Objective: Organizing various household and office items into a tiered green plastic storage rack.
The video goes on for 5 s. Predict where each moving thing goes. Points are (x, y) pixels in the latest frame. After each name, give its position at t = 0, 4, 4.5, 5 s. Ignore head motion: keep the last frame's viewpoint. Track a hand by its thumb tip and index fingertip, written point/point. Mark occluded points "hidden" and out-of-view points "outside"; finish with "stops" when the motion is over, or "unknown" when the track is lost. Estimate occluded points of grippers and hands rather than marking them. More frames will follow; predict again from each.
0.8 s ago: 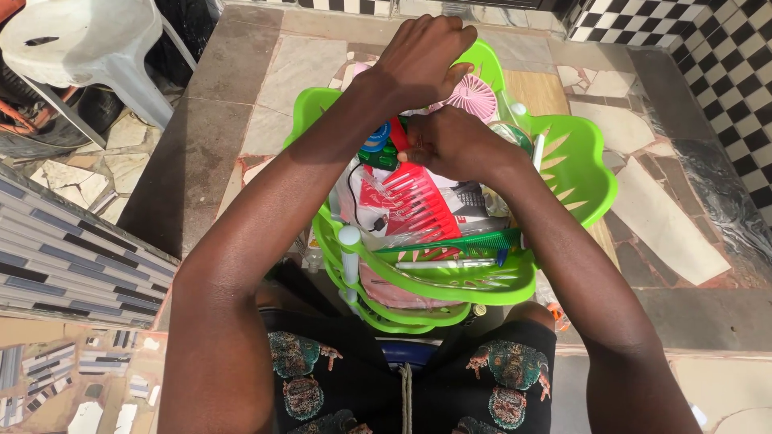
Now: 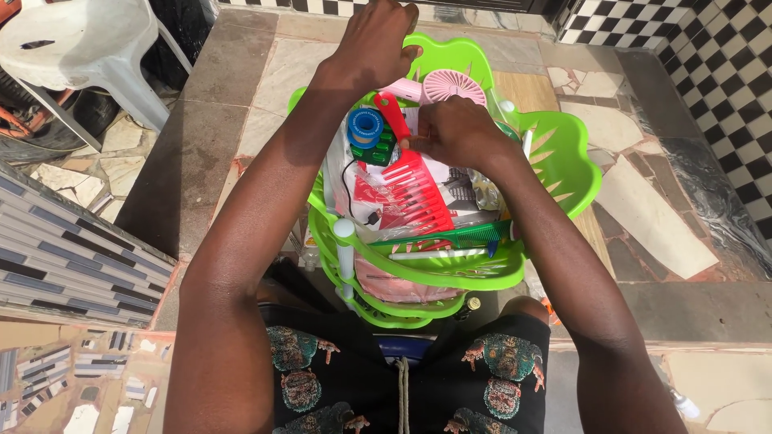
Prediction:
red wide-tooth comb: (410, 178) (430, 75) (447, 78) (424, 74)
green tail comb: (449, 235) (441, 45) (455, 64) (440, 58)
right hand: (411, 144)/(429, 134) (423, 113)/(449, 38) (453, 95)/(472, 51) (403, 106)/(462, 36)

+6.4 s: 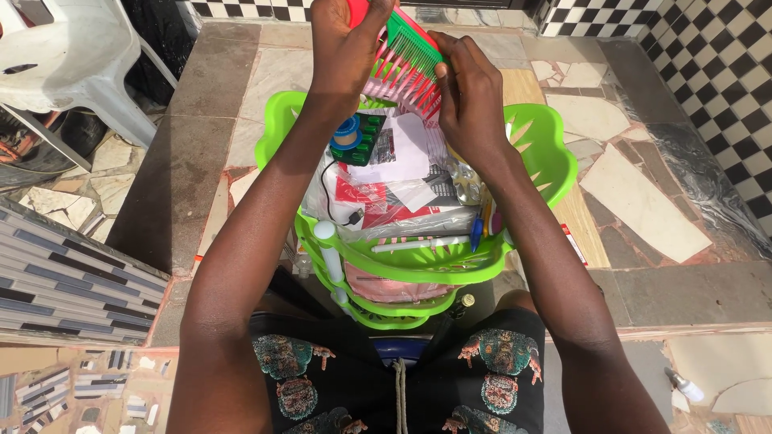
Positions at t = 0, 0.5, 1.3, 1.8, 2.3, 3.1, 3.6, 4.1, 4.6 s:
red wide-tooth comb: (386, 48) (391, 41) (354, 98) (359, 117) (340, 117) (356, 181) (348, 156) (350, 151) (346, 159)
green tail comb: (402, 34) (417, 57) (379, 108) (378, 136) (368, 131) (375, 184) (365, 160) (366, 161) (388, 153)
left hand: outside/(393, 1) (412, 23)/(407, 41) (389, 100)/(394, 101) (389, 121)/(392, 116) (379, 125)/(387, 123) (417, 180)/(425, 158) (398, 161)/(407, 143) (395, 158)/(404, 146) (399, 170)/(400, 151)
right hand: (437, 63)/(429, 37) (421, 77)/(438, 37) (418, 123)/(425, 124) (406, 148)/(420, 134) (429, 163)/(436, 141) (435, 180)/(436, 159) (443, 151)/(457, 121) (440, 148)/(448, 125) (437, 169)/(444, 155)

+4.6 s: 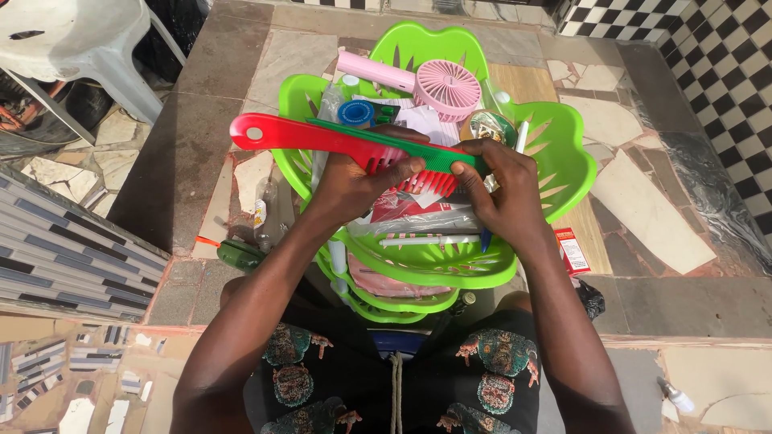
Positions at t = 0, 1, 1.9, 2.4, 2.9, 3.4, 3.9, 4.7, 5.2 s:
red wide-tooth comb: (359, 149) (378, 137) (359, 111) (396, 103) (422, 98) (395, 112) (398, 129) (397, 229) (387, 366)
green tail comb: (404, 146) (418, 133) (381, 103) (421, 106) (442, 110) (415, 112) (399, 120) (411, 215) (399, 363)
left hand: (415, 165)/(417, 145) (433, 165)/(420, 171) (392, 116)/(379, 121) (436, 127)/(431, 114) (457, 124)/(448, 116) (430, 124)/(420, 127) (368, 87)/(365, 90) (438, 249)/(446, 233) (396, 353)/(403, 342)
right hand: (455, 166)/(462, 152) (446, 179)/(452, 161) (476, 185)/(501, 115) (479, 147)/(482, 144) (442, 190)/(486, 101) (447, 200)/(464, 104) (425, 198)/(434, 115) (458, 321)/(474, 242) (417, 414)/(411, 388)

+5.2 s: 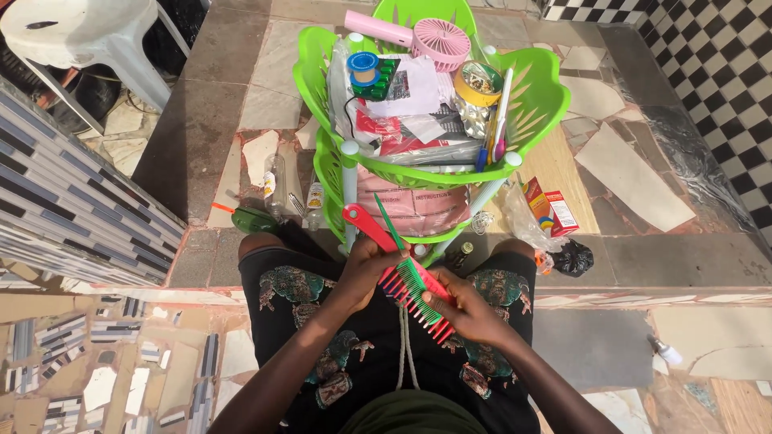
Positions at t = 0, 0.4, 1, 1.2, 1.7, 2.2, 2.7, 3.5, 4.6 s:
red wide-tooth comb: (396, 265) (422, 245) (373, 191) hidden hidden hidden hidden hidden hidden
green tail comb: (405, 263) (426, 238) (372, 170) hidden hidden hidden hidden hidden hidden
folded white paper note: (414, 87) (414, 87) (414, 87) (414, 87) (414, 87) (414, 87) (414, 87) (414, 87) (436, 29)
left hand: (403, 254)/(409, 248) (403, 247)/(408, 245) (356, 232)/(352, 224) (357, 232)/(356, 226) (358, 229)/(359, 228) (276, 182)/(307, 190) outside outside (431, 8)/outside
right hand: (422, 299)/(417, 284) (440, 270)/(431, 250) (377, 177)/(376, 174) (353, 181)/(360, 160) (338, 175)/(342, 173) (377, 190)/(374, 167) (440, 122)/(450, 114) (423, 81)/(431, 49) outside

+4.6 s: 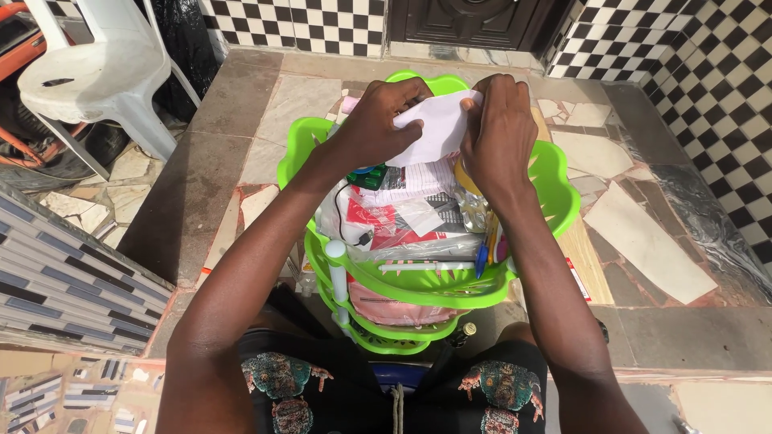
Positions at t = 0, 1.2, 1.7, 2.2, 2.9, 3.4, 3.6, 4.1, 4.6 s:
folded white paper note: (432, 128) (441, 88) (430, 87) (433, 75) (432, 139) (427, 103) (431, 108) (437, 117) (440, 135)
left hand: (422, 128)/(432, 105) (450, 141)/(443, 56) (435, 118)/(435, 69) (438, 120)/(435, 89) (436, 129)/(427, 123) (428, 118)/(425, 115) (427, 118)/(424, 115) (429, 122)/(414, 70) (427, 140)/(421, 127)
right hand: (466, 107)/(480, 97) (463, 108)/(493, 65) (421, 143)/(452, 89) (457, 113)/(464, 114) (458, 123)/(466, 112) (426, 161)/(429, 124) (421, 164)/(432, 127) (448, 140)/(451, 125) (472, 113)/(485, 106)

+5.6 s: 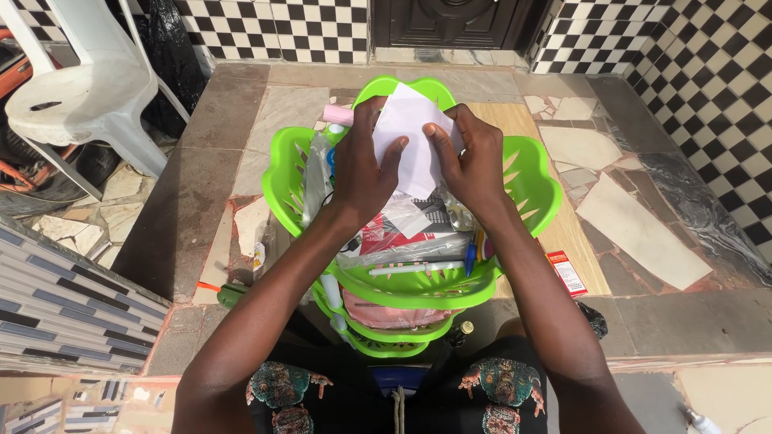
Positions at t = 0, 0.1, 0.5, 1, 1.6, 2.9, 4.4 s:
folded white paper note: (413, 136) (423, 136) (417, 142) (428, 148) (423, 134) (410, 135) (421, 161)
left hand: (405, 139)/(385, 99) (426, 154)/(397, 90) (402, 155)/(410, 124) (410, 151)/(406, 131) (403, 143)/(407, 144) (396, 141)/(395, 128) (409, 152)/(409, 144)
right hand: (432, 124)/(443, 123) (436, 122)/(449, 112) (434, 127)/(459, 87) (462, 111)/(476, 108) (438, 124)/(464, 103) (439, 132)/(462, 108) (465, 117)/(468, 136)

